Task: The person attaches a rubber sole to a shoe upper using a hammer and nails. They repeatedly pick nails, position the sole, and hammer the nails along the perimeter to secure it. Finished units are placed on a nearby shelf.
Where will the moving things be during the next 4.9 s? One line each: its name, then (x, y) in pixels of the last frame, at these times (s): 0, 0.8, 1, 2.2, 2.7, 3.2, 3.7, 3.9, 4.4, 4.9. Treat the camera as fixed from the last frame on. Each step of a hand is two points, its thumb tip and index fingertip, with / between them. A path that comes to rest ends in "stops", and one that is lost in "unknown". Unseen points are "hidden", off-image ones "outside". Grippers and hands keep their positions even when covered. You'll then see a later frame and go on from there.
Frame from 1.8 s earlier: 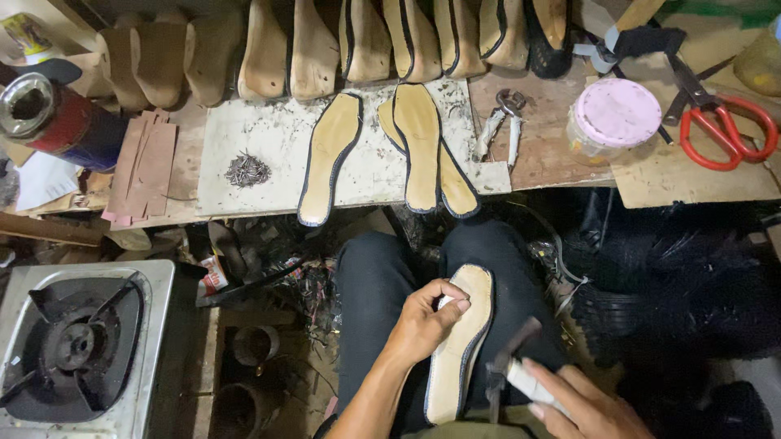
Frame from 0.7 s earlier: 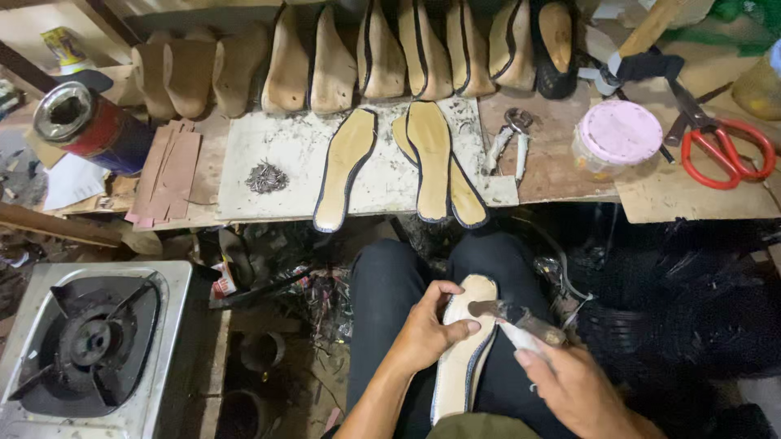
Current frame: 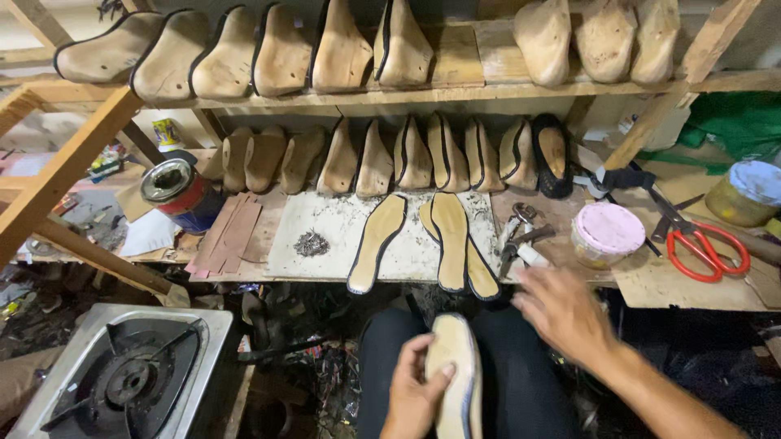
wooden shoe last with black-edged insole: (454, 376) (411, 354) (400, 347) (457, 56) stops
wooden shoe last: (543, 43) (543, 43) (543, 43) (543, 43) (564, 126) (492, 408) (470, 400) (454, 402) stops
wooden shoe last: (605, 40) (605, 40) (605, 40) (605, 40) (605, 40) (605, 40) (483, 164) (431, 218) (289, 362) (282, 367)
left hand: (453, 367)/(435, 335) (405, 347)/(373, 321) (377, 328)/(355, 303) (414, 366)/(417, 351) (434, 374)/(422, 352) (443, 419)/(463, 382) (425, 421)/(418, 390) (370, 408)/(367, 376) (316, 364)/(309, 322) (314, 421)/(288, 391)
right hand: (516, 303)/(518, 273) (459, 414)/(465, 369) (469, 402)/(467, 381) (495, 99)/(506, 22) (551, 203)/(591, 169) (565, 232)/(567, 207) (560, 118)/(574, 95) (550, 172)/(564, 152) (342, 372)/(346, 310) (317, 300)/(315, 303)

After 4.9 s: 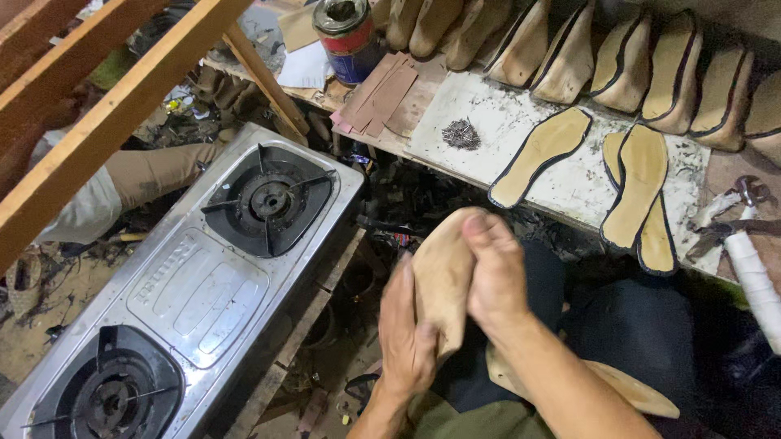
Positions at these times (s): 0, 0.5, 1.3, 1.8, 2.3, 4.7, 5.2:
wooden shoe last: (586, 384) (586, 384) (586, 384) (593, 411) (606, 368) hidden (607, 331)
wooden shoe last: (445, 280) (434, 288) (452, 268) outside hidden hidden hidden
tan insole with black edging: (636, 185) (636, 185) (636, 185) (636, 185) (636, 185) hidden (635, 340)
left hand: (425, 328)/(405, 288) (386, 323)/(414, 281) (420, 295)/(434, 268) (528, 374)/(529, 363) (529, 373)/(542, 356) unknown
right hand: (474, 217)/(466, 217) (480, 192)/(467, 189) (471, 342)/(489, 292) outside outside unknown

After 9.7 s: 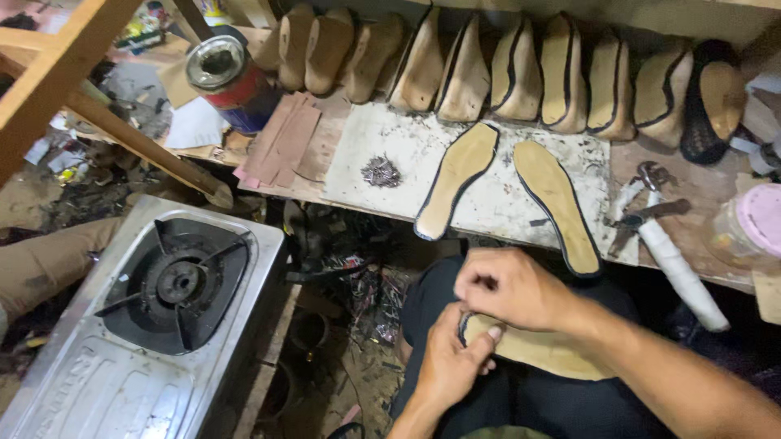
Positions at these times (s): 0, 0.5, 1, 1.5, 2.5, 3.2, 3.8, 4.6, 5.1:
hammer with white-wrapped handle: (674, 262) (674, 262) (674, 262) (664, 247) (544, 382) outside outside outside outside
wooden shoe last: (537, 348) (560, 345) (561, 344) (541, 340) (550, 341) (545, 349) (568, 419) (518, 399) (507, 365)
tan insole with black edging: (539, 350) (579, 345) (579, 345) (545, 348) (555, 349) (546, 357) (579, 437) (521, 401) (509, 366)
left hand: (496, 331)/(485, 313) (491, 330)/(486, 308) (486, 329)/(478, 302) (495, 329)/(480, 306) (491, 337)/(482, 309) (490, 342)/(481, 319) outside/(521, 401) (511, 365)/(507, 338) (499, 343)/(500, 322)
right hand: (464, 287)/(468, 290) (482, 329)/(483, 327) (470, 335)/(473, 332) (644, 259)/(669, 232) (544, 405)/(547, 365) outside (605, 437)/(609, 393) (540, 347)/(536, 317) (403, 177)/(393, 170)

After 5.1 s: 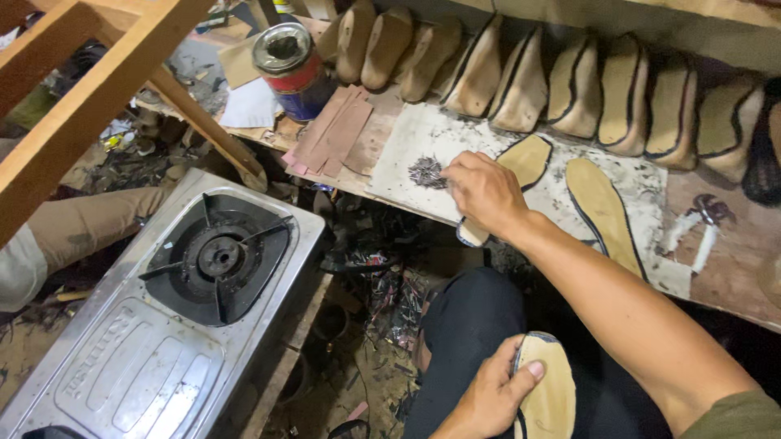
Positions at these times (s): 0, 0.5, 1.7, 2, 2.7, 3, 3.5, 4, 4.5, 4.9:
wooden shoe last: (543, 390) (544, 386) (547, 393) (560, 423) outside outside outside outside outside (590, 438)
tan insole with black edging: (545, 391) (546, 387) (550, 395) (564, 424) outside outside outside outside outside outside
left hand: (537, 366)/(538, 345) (540, 365)/(541, 343) (541, 366)/(539, 343) (562, 380)/(559, 357) (625, 431)/(619, 412) (615, 434)/(612, 416) (605, 429)/(602, 424) (597, 427)/(598, 421) outside/(603, 399) outside/(597, 397)
right hand: (455, 184)/(445, 176) (454, 172)/(448, 167) (565, 291)/(557, 280) (661, 426)/(651, 393) (618, 438)/(612, 432) (602, 425)/(601, 421) outside outside outside outside/(688, 427)

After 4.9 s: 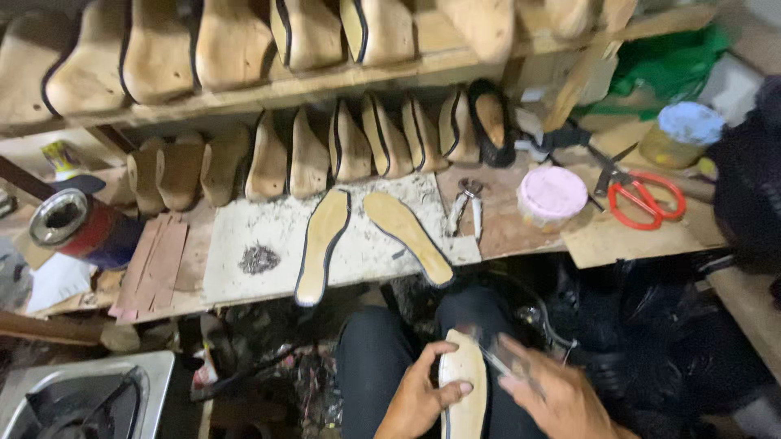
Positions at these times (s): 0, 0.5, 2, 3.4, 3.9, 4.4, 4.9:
hammer with white-wrapped handle: (510, 366) (491, 225) (504, 238) stops
wooden shoe last: (463, 388) (433, 349) outside (442, 40) hidden hidden hidden
wooden shoe last: (478, 27) (478, 27) (478, 27) (400, 342) (461, 345) (410, 339) (380, 340)
tan insole with black edging: (464, 388) (433, 349) outside (420, 38) hidden hidden hidden
tan insole with black edging: (408, 237) (408, 237) (408, 237) (406, 229) (493, 348) (454, 345) (440, 346)
left hand: (468, 387)/(456, 351) (434, 356)/(417, 324) (383, 339)/(383, 336) (381, 375)/(378, 321) (408, 381)/(414, 328) (389, 384)/(371, 340) (384, 381)/(363, 332)
right hand: (507, 378)/(503, 335) (489, 266)/(484, 239) (457, 62)/outside (450, 266)/(435, 249) (446, 376)/(438, 353) (424, 378)/(413, 357) (406, 375)/(396, 355)

